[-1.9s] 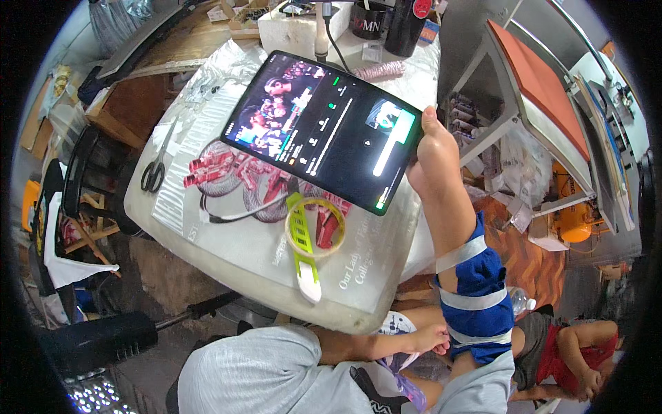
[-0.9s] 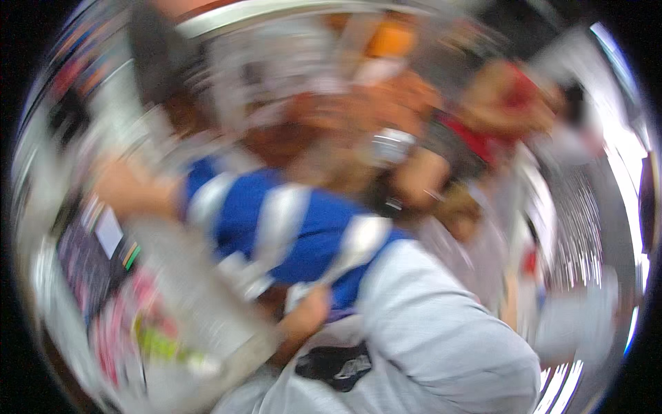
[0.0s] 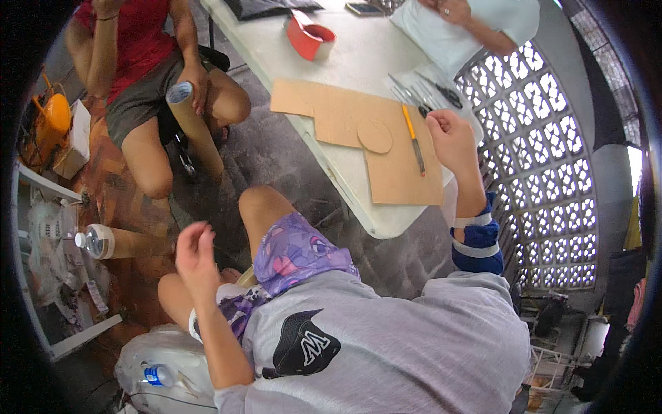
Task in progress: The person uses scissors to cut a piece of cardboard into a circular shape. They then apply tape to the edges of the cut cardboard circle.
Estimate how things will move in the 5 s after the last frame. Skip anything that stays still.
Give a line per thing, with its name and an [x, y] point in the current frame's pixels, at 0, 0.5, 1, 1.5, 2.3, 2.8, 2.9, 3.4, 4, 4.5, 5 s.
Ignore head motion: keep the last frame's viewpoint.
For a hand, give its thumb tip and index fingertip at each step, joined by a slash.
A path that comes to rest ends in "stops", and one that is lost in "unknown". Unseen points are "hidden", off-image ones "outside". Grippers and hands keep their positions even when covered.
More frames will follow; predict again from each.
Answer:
notched cardboard piece: [357, 129] [357, 129] [357, 129] [357, 129] [343, 163] [287, 150] [271, 142] [263, 135] [275, 135] [294, 137] [301, 137]
black-handled scissors: [416, 101] [416, 101] [416, 101] [409, 107] [435, 126] [405, 205] [371, 233] [331, 211] [340, 203] [352, 188] [358, 178]
yellow pencil: [413, 137] [402, 127] [369, 94] [358, 74] stops
small cardboard circle: [374, 137] [380, 141] [303, 105] [280, 74] [278, 65] stops
left hand: [205, 234]/[204, 226] [379, 153]/[382, 121] [314, 116]/[302, 81] [290, 80]/[280, 57] [321, 177]/[319, 170] [249, 186]/[253, 167] [235, 177]/[239, 158] [238, 166]/[244, 159] [249, 145]/[247, 131] [284, 136]/[281, 126] [296, 141]/[297, 135]
right hand: [427, 119]/[428, 117] [405, 142]/[407, 132] [381, 102]/[375, 91] [422, 113]/[419, 108] [438, 133]/[441, 123] [413, 253]/[380, 217] [390, 278]/[354, 250] [354, 241]/[318, 220] [345, 240]/[334, 219] [354, 222]/[346, 203] [358, 208]/[349, 198]

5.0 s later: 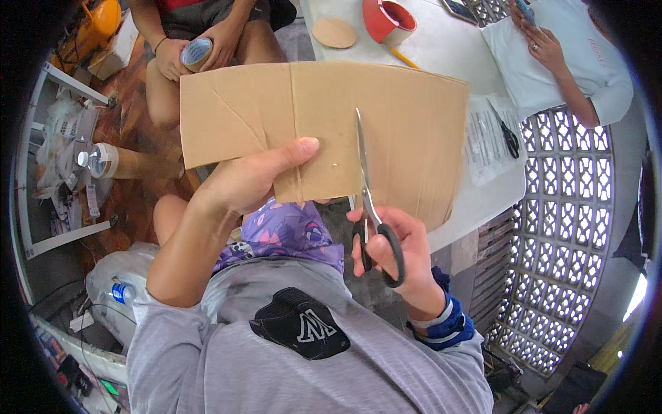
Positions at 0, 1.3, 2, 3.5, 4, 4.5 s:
notched cardboard piece: [326, 129] [346, 143] [341, 135] [194, 266] [190, 269] [166, 265]
black-handled scissors: [369, 207] [404, 198] [416, 162] [211, 183] [223, 204] [205, 215]
left hand: [313, 138]/[322, 125] [352, 154]/[359, 145] [372, 142]/[383, 155] [156, 286]/[167, 249] [153, 273]/[158, 246] [172, 265]/[188, 236]
right hand: [355, 239]/[352, 218] [441, 235]/[378, 214] [412, 165]/[395, 175] [202, 227]/[203, 191] [210, 248]/[212, 211] [187, 256]/[197, 208]

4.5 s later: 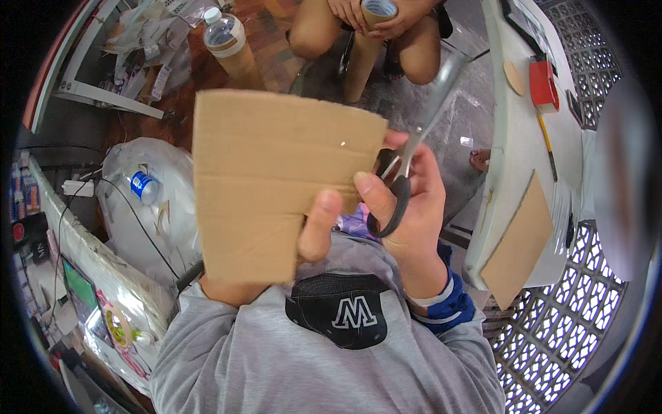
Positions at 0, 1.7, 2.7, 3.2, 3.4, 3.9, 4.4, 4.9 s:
notched cardboard piece: [277, 174] [264, 166] [273, 158] [271, 151] [270, 150] [271, 153] [270, 155] [269, 150]
black-handled scissors: [412, 147] [358, 200] [370, 199] stops
left hand: [328, 175]/[350, 157] [283, 169]/[325, 144] [324, 167]/[350, 137] [318, 167]/[335, 133] [314, 158]/[344, 143] [318, 169]/[354, 166] [316, 178]/[348, 161] [316, 179]/[345, 159]
right hand: [360, 175]/[388, 136] [332, 287]/[333, 202] [358, 278]/[342, 204] [341, 275]/[346, 210] [343, 275]/[347, 211] [344, 276]/[348, 210] [345, 275]/[348, 211] [342, 272]/[351, 218]

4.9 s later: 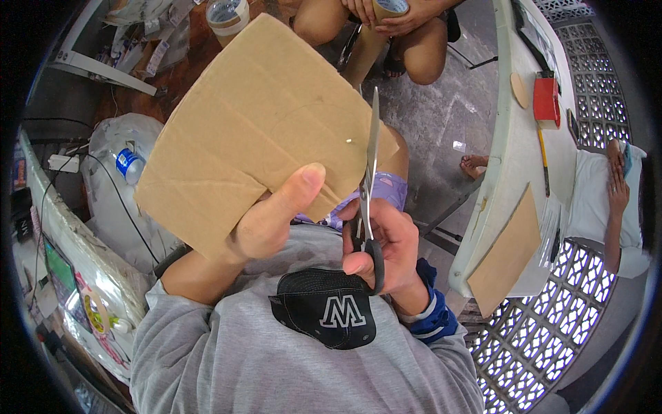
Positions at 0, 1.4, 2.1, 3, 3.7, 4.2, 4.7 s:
notched cardboard piece: [264, 135] [265, 131] [262, 129] [280, 109] [287, 105] stops
left hand: [312, 170]/[344, 151] [312, 178]/[344, 162] [305, 180]/[328, 152] [327, 168]/[337, 162] [323, 169]/[326, 160] stops
right hand: [332, 271]/[343, 214] [347, 279]/[342, 216] [349, 278]/[340, 214] [337, 270]/[342, 207] [344, 275]/[343, 214] [342, 270]/[345, 215] [336, 250]/[348, 194]

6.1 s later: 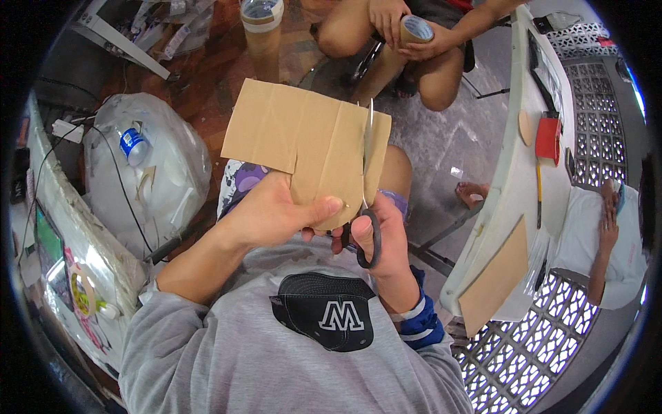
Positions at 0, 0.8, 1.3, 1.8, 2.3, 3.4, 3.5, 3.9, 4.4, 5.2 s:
notched cardboard piece: [310, 143] [209, 122] [219, 107] [212, 75] [292, 99] [295, 105] [296, 104] [300, 105] [317, 110] [349, 109]
black-handled scissors: [367, 197] [264, 86] [146, 186] [318, 158] [348, 201] [354, 208] [354, 207] [360, 208] [363, 212] [369, 204]
thin cardboard strip: [379, 155] [252, 62] hidden hidden hidden hidden hidden hidden hidden hidden
left hand: [340, 199]/[344, 195] [221, 143]/[236, 141] [261, 139]/[264, 133] [229, 106]/[240, 90] [301, 161]/[309, 130] [309, 175]/[321, 147] [310, 175]/[324, 149] [313, 179]/[324, 145] [318, 191]/[326, 149] [345, 167]/[350, 148]
right hand: [359, 221]/[338, 197] [256, 115]/[268, 93] [134, 206]/[159, 196] [297, 206]/[307, 162] [328, 283]/[322, 207] [334, 292]/[329, 205] [330, 292]/[329, 207] [336, 292]/[334, 217] [350, 298]/[334, 213] [343, 284]/[339, 209]

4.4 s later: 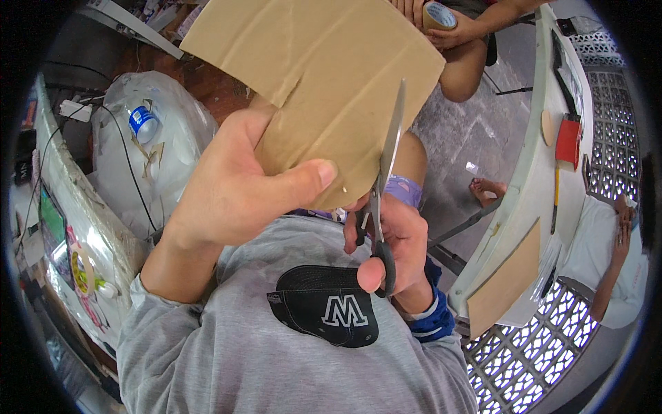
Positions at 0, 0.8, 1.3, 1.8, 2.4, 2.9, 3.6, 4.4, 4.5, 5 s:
notched cardboard piece: [331, 83] [367, 83] [367, 84] [378, 86] [375, 87] [372, 90] [376, 97] [364, 102] [365, 102] [295, 98]
black-handled scissors: [376, 199] [383, 190] [382, 192] [391, 192] [385, 190] [382, 193] [381, 192] [377, 183] [372, 174] [313, 161]
left hand: [329, 171]/[339, 127] [360, 146]/[367, 127] [359, 155]/[368, 134] [366, 162]/[374, 140] [358, 155]/[363, 129] [357, 167]/[361, 137] [357, 165]/[354, 144] [353, 169]/[357, 156] [347, 173]/[351, 160] [282, 140]/[267, 61]
right hand: [355, 293]/[345, 199] [349, 277]/[350, 194] [349, 282]/[351, 198] [383, 286]/[354, 195] [354, 278]/[353, 200] [369, 288]/[349, 193] [379, 288]/[351, 190] [341, 248]/[345, 190] [348, 235]/[341, 181] [289, 204]/[297, 167]

